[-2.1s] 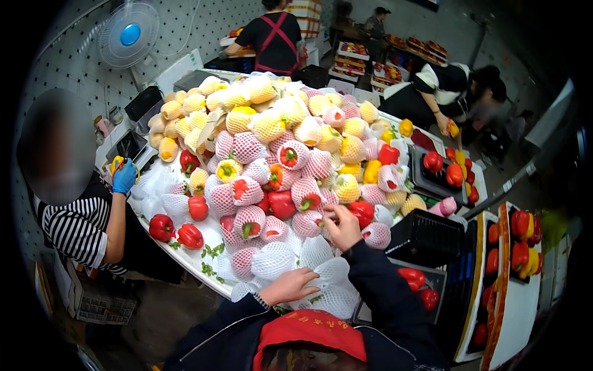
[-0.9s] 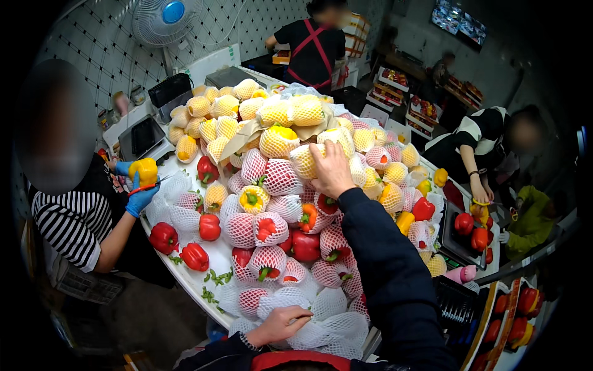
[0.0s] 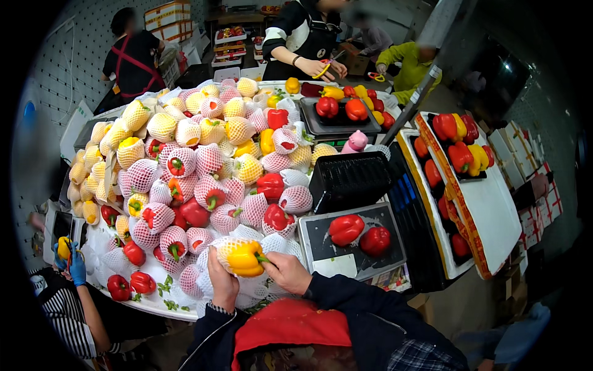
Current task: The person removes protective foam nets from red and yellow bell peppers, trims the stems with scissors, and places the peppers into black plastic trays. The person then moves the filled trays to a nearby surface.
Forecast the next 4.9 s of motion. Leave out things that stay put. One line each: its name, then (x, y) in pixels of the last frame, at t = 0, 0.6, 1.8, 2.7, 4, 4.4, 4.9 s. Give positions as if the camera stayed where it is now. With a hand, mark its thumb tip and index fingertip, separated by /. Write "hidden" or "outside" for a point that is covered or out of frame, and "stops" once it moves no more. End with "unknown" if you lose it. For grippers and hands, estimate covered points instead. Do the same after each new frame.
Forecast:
yellow bell pepper: (245, 259) (267, 270) (241, 262) (329, 265) (338, 264) stops
left hand: (213, 248)/(226, 243) (250, 260)/(254, 247) (223, 252)/(242, 251) (301, 277)/(300, 264) (269, 269)/(270, 268) (268, 268)/(267, 265) (253, 276)/(244, 265)
right hand: (262, 266)/(266, 263) (290, 276)/(292, 271) (286, 286)/(286, 284) (319, 282)/(339, 248) (382, 258)/(378, 252) (368, 261)/(365, 257) (250, 265)/(245, 262)

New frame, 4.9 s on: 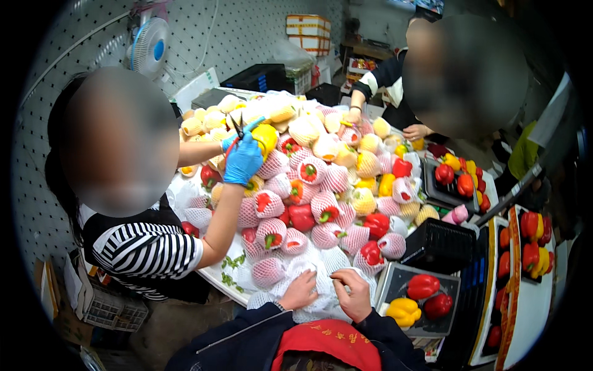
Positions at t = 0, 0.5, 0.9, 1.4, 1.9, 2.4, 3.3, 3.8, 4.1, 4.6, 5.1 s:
orange-red bell pepper: (325, 207) (325, 207) (326, 209) (324, 216) (316, 256) (335, 261) (360, 321) (358, 281) (332, 292) (326, 297) (320, 302)
white foam net: (324, 205) (324, 205) (325, 207) (321, 216) (298, 246) (291, 248) stops
left hand: (317, 293)/(314, 280) (319, 290)/(318, 281) (318, 290)/(318, 281) (310, 269)/(319, 267) (299, 252)/(302, 247) (297, 263)/(280, 238) (284, 260)/(291, 263) (298, 261)/(308, 257) (317, 263)/(338, 274) (322, 290)/(337, 279) (328, 295)/(337, 286)
right hand: (336, 282)/(334, 277) (324, 231)/(325, 221) (321, 229)/(325, 220) (330, 228)/(336, 229) (314, 273)/(320, 271) (348, 274)/(348, 275) (383, 317)/(381, 317) (383, 293)/(380, 293) (348, 312)/(346, 307) (346, 311)/(343, 310) (338, 314)/(336, 312)

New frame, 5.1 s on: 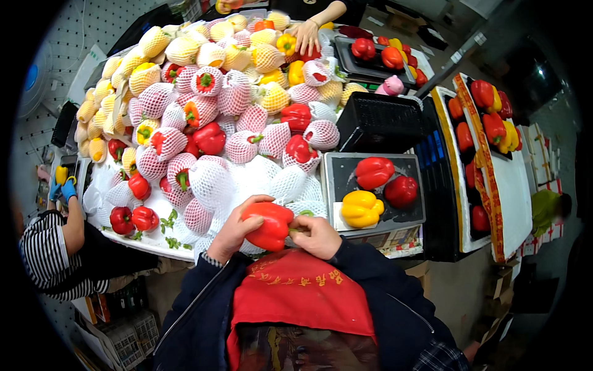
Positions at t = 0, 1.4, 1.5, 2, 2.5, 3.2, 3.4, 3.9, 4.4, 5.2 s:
orange-red bell pepper: (267, 225) (403, 145) (405, 147) (352, 169) (352, 169) (352, 169) (352, 169) (352, 169) (352, 169) (344, 162)
red bell pepper: (374, 173) (362, 168) (361, 168) (339, 176) (278, 197) (268, 199) stops
black plastic tray: hidden hidden hidden hidden hidden (383, 119) (383, 119) (380, 118) (375, 127) (268, 166)
left hand: (262, 219)/(272, 202) (357, 185)/(365, 149) (356, 182)/(360, 145) (310, 164)/(313, 142) (272, 192)/(260, 178) (260, 200)/(249, 181) (257, 204)/(247, 188) (247, 195)/(241, 189) (284, 176)/(294, 170) (241, 180)/(245, 172)
right hand: (289, 234)/(287, 231) (406, 153)/(421, 130) (409, 156)/(424, 131) (352, 185)/(356, 148) (421, 178)/(416, 170) (388, 139)/(389, 135) (385, 138)/(385, 136) (386, 136)/(386, 133) (399, 143)/(395, 136) (342, 173)/(349, 137)

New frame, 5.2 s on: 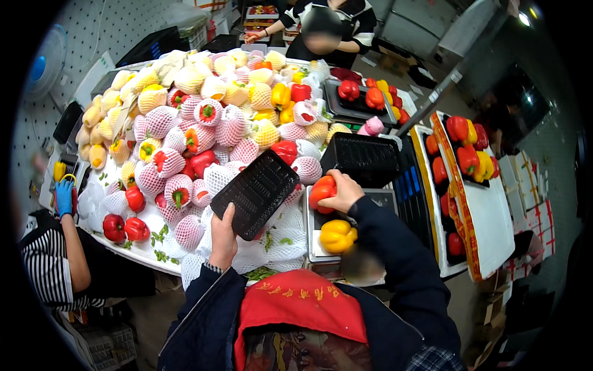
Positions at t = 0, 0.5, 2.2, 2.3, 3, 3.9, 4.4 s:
yellow bell pepper: (337, 236) (337, 236) (307, 223) (307, 223) (300, 231) (306, 230) (448, 206)
orange-red bell pepper: (323, 194) (249, 218) (270, 236) (270, 236) (264, 236) (270, 228) (411, 190)
dark red bell pepper: (376, 221) (376, 221) (376, 221) (376, 221) (379, 237) (337, 224) (479, 210)
black plastic tray: (255, 194) (275, 216) (304, 224) (304, 225) (303, 231) (301, 232) (444, 209)
left hand: (230, 205)/(234, 198) (218, 211)/(245, 204) (255, 234)/(266, 220) (254, 235)/(266, 220) (245, 233)/(259, 222) (258, 221)/(268, 220) (414, 176)/(412, 183)
right hand: (321, 204)/(329, 173) (262, 256)/(250, 229) (308, 246)/(317, 218) (308, 246)/(316, 219) (375, 246)/(387, 225) (334, 228)/(346, 214) (470, 220)/(483, 203)

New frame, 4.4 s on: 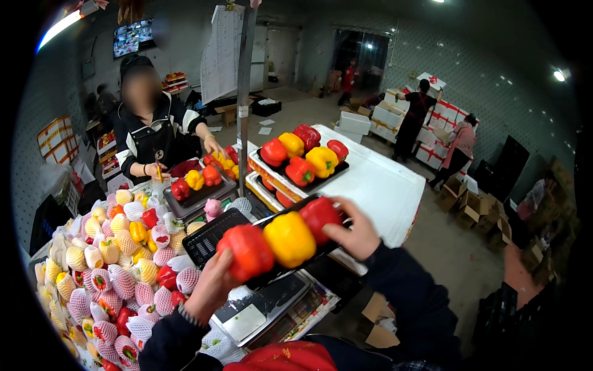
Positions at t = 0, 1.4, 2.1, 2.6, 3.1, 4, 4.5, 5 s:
yellow bell pepper: (289, 239) (349, 178) stops
orange-red bell pepper: (246, 252) (330, 188) stops
red bell pepper: (180, 345) (180, 345) (180, 345) (180, 345) (182, 346) (170, 288) (165, 284) (164, 284)
dark red bell pepper: (321, 219) hidden (353, 169) stops
black plastic tray: (287, 245) (348, 196) stops
heap of empty white foam nets: (176, 357) (176, 357) (176, 357) (176, 357) (190, 362) (187, 345) (188, 359) (183, 363)
left hand: (227, 248)/(245, 245) (280, 279)/(278, 272) (215, 352)/(205, 341) outside/(217, 366) (205, 364)/(173, 352) (221, 354)/(195, 335) (207, 355)/(198, 349) (208, 364)/(194, 358)
right hand: (326, 229)/(332, 201) (346, 161)/(344, 156) (204, 301)/(202, 296) (214, 349)/(209, 342) (196, 354)/(174, 332) (177, 299)/(170, 274) (180, 295)/(172, 273) (189, 281)/(185, 277)

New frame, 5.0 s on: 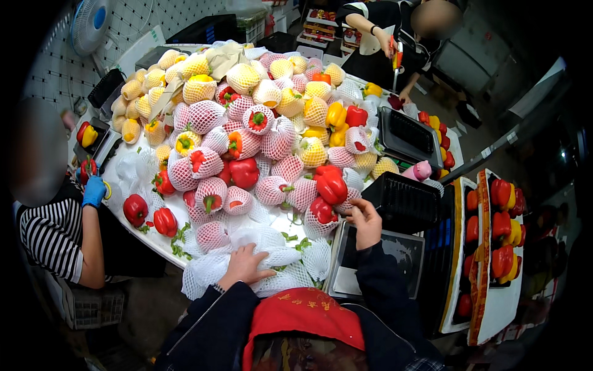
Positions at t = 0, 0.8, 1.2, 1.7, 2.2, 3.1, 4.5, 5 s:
yellow and red scissors: (396, 61) (396, 61) (349, 114) (351, 116) (357, 165) (346, 257) (319, 231) (317, 235)
long-stemmed red bell pepper: (271, 190) (271, 190) (271, 190) (271, 190) (271, 190) (271, 190) (279, 241) (282, 245)
white foam net: (271, 190) (271, 190) (271, 190) (271, 190) (271, 190) (271, 190) (247, 230) (243, 230)
left hand: (271, 271)/(264, 255) (261, 245)/(258, 240) (259, 248)/(256, 245) (258, 248)/(255, 244) (263, 243)/(263, 241) (320, 260)/(317, 254) (235, 220)/(246, 222) (271, 246)/(276, 227)
right hand: (354, 208)/(352, 200) (354, 140)/(359, 137) (329, 143)/(331, 145) (335, 136)/(329, 140) (336, 192)/(331, 193) (336, 272)/(351, 255) (299, 246)/(308, 223) (304, 247)/(309, 223)

